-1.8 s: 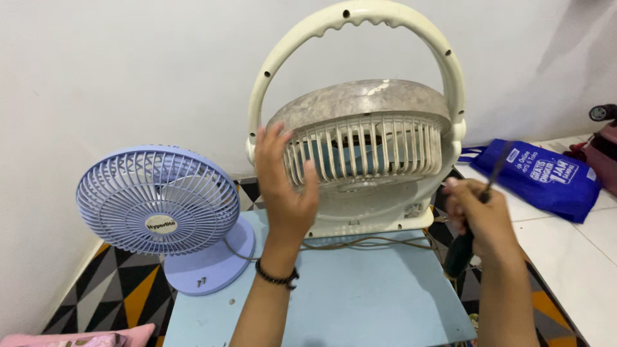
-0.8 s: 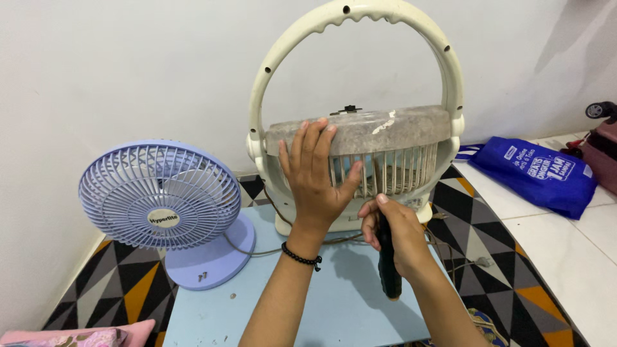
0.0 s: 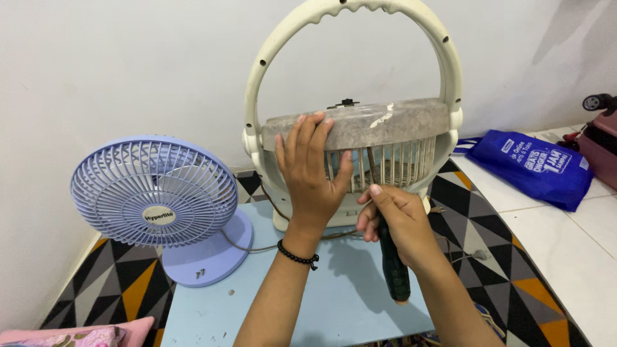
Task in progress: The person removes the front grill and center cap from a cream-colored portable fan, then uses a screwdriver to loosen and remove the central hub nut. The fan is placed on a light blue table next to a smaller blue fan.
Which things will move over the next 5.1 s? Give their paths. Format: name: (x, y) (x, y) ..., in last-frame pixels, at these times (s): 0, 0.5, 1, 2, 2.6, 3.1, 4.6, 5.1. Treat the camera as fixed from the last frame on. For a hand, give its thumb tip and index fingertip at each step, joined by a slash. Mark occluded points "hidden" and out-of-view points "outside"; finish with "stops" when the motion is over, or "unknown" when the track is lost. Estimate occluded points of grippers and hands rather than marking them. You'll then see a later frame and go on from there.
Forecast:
dark green-handled screwdriver: (384, 227) (382, 226) (383, 223) (375, 225) (383, 224) (376, 219) stops
left hand: (349, 153)/(330, 122) (345, 152)/(330, 118) (345, 186)/(342, 178) (384, 276)/(385, 256) (393, 276)/(387, 254) (378, 266)/(389, 252) (370, 253)/(382, 242) (393, 275)/(375, 249)
right hand: (377, 188)/(361, 205) (372, 188)/(357, 197) (373, 189)/(360, 199) (379, 200)/(365, 200) (380, 196)/(373, 197) (370, 198)/(371, 198) (372, 207)/(364, 205) (372, 207)/(368, 207)

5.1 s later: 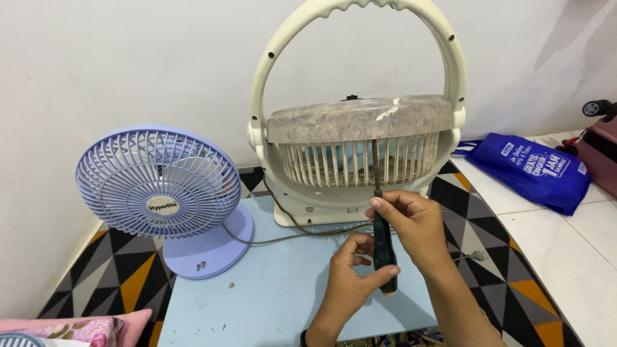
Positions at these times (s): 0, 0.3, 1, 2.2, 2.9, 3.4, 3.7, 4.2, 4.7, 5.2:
left hand: (396, 269)/(378, 244) (403, 274)/(387, 250) (384, 262)/(391, 247) (394, 273)/(394, 260) (393, 271)/(396, 259) (393, 274)/(382, 249) (383, 266)/(385, 244) (381, 263)/(376, 237) (382, 264)/(375, 245) (380, 263)/(377, 238)
right hand: (376, 202)/(373, 202) (372, 201)/(380, 204) (382, 215)/(371, 213) (384, 209)/(374, 207) (382, 206)/(372, 203) (378, 204)/(375, 204) (374, 200)/(374, 203) (376, 202)/(368, 200) (372, 204)/(374, 205) (369, 204)/(376, 201)

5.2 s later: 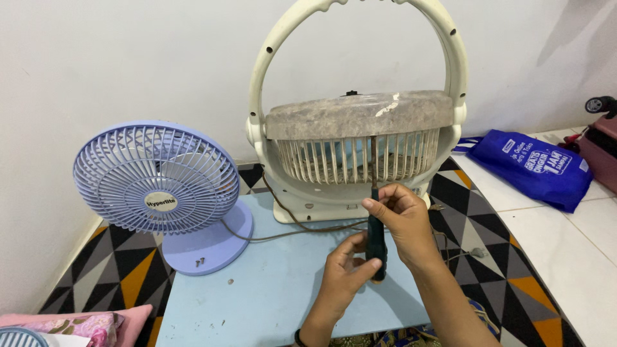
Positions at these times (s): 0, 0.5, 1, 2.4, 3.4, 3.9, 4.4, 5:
right hand: (368, 202)/(375, 200) (381, 200)/(372, 195) (379, 200)/(376, 194) (373, 202)/(367, 196) (374, 202)/(367, 197) (369, 202)/(377, 200) (377, 206)/(368, 200) (368, 206)/(376, 204)

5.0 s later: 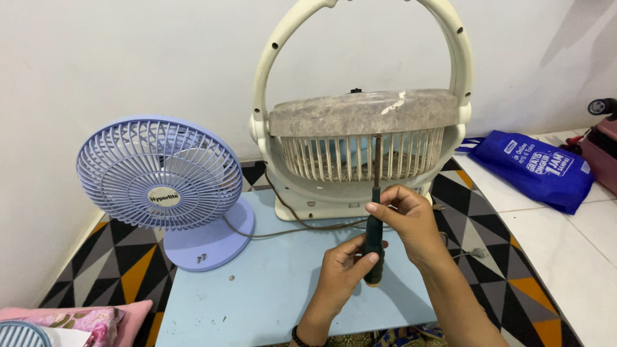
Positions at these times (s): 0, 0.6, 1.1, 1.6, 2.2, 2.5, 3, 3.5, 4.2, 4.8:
dark green-handled screwdriver: (375, 209) (372, 209) (372, 207) (380, 206) (381, 206) (384, 206) (386, 209) (387, 211) (381, 217) (338, 244)
small metal screw: hidden hidden hidden hidden hidden hidden hidden hidden (373, 164) (279, 204)
left hand: (375, 255)/(381, 237) (372, 251)/(378, 234) (373, 247)/(378, 233) (379, 244)/(378, 225) (372, 169)/(372, 151) (380, 163)/(387, 136) (380, 166)/(385, 138) (380, 162)/(385, 140) (371, 170)/(363, 161) (276, 212)/(272, 200)
right hand: (372, 206)/(380, 204) (377, 204)/(369, 196) (371, 203)/(375, 200) (384, 202)/(379, 195) (383, 201)/(381, 196) (385, 201)/(383, 196) (385, 201)/(384, 198) (386, 201)/(387, 197) (377, 220)/(382, 212) (331, 244)/(333, 234)

